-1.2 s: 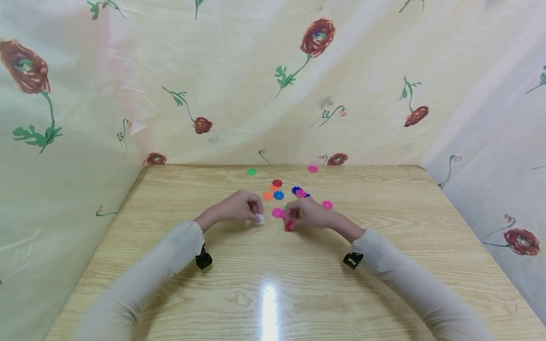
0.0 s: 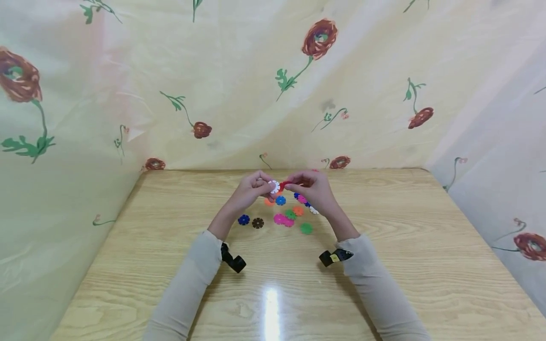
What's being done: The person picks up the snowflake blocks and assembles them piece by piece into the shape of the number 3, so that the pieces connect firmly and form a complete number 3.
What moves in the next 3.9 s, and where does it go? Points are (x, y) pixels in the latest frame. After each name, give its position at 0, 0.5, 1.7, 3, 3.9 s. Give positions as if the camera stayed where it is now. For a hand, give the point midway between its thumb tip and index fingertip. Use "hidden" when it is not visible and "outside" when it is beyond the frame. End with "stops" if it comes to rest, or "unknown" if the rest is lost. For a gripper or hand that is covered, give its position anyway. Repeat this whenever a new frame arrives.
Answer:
red snowflake block: (283, 186) (285, 186) (271, 188) stops
green snowflake block: (290, 214) (290, 214) (289, 214) (284, 186) (280, 187)
right hand: (295, 185) (294, 185) (297, 215) (294, 183) (291, 184)

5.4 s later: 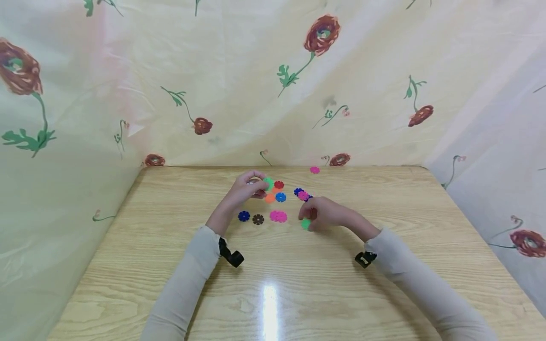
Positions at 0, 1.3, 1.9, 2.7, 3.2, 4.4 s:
green snowflake block: (305, 224) (283, 177) (276, 182) stops
right hand: (313, 225) (291, 176) (287, 181) stops

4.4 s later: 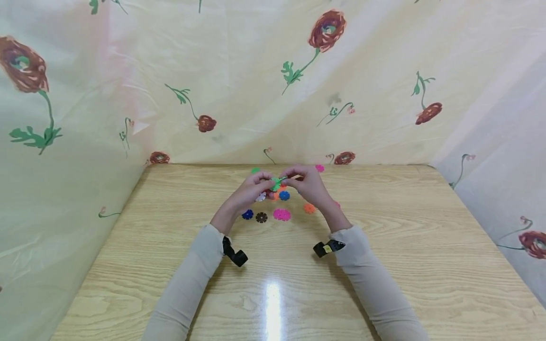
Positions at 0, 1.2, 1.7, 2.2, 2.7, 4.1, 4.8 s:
white snowflake block: (260, 197) (258, 194) (261, 194) (261, 193) (251, 188) (251, 192) (252, 193)
green snowflake block: (276, 184) (271, 179) (271, 177) (272, 177) (262, 174) (263, 178) (264, 178)
green snowflake block: (282, 179) (280, 177) (277, 176) (278, 175) (269, 171) (272, 177) (273, 179)
pink snowflake block: (286, 215) (286, 215) (286, 215) (286, 215) (286, 215) (288, 183) (283, 180)
left hand: (284, 182) (278, 176) (279, 175) (281, 174) (272, 170) (275, 176) (276, 176)
right hand: (289, 180) (287, 178) (285, 177) (287, 175) (291, 196) (298, 181) (292, 178)

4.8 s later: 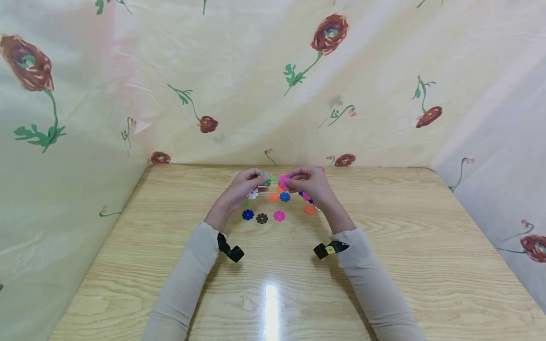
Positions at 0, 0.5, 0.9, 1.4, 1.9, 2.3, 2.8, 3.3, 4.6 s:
green snowflake block: (265, 179) (267, 179) (264, 177) (263, 175) (264, 179) (259, 177) (255, 173) (255, 174) (258, 184)
pink snowflake block: (284, 181) (283, 181) (283, 183) (282, 181) (282, 181) (278, 176) (275, 172) stops
pink snowflake block: (279, 216) (279, 216) (279, 216) (279, 216) (279, 216) (279, 216) (279, 216) (279, 217) (282, 174)
right hand: (293, 179) (292, 180) (292, 181) (290, 178) (291, 179) (291, 179) (290, 210) (288, 216) (292, 175)

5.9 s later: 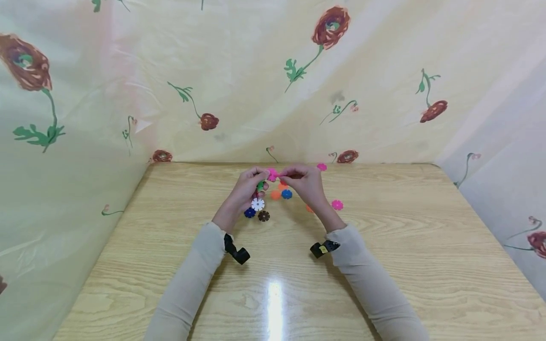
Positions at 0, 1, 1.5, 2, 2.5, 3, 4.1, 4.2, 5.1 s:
red snowflake block: (256, 195) (246, 192) (246, 192) (247, 193) (246, 194) (248, 196) (252, 199) (254, 199) (256, 206)
green snowflake block: (260, 187) (250, 185) (249, 187) (250, 187) (251, 188) (253, 188) (255, 192) (257, 192) (255, 198)
pink snowflake block: (272, 174) (259, 171) (259, 171) (262, 172) stops
pink snowflake block: (281, 176) (269, 173) stops
brown snowflake block: (264, 216) (264, 216) (264, 216) (274, 213) (283, 181) stops
right hand: (288, 175) (281, 192) (272, 218) (284, 213) (291, 180) (291, 178) (291, 176) stops

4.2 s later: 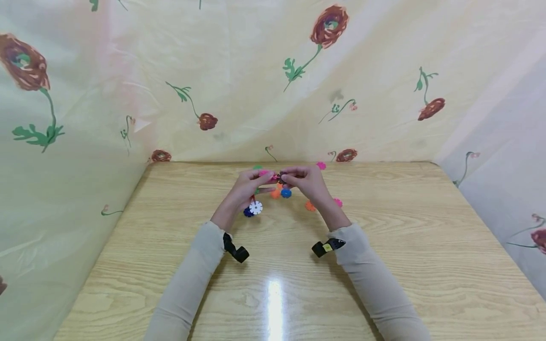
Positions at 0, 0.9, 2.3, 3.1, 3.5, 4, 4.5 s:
orange snowflake block: (311, 206) (311, 206) (306, 201) (284, 179) stops
right hand: (291, 174) (293, 174) (314, 202) (294, 181) stops

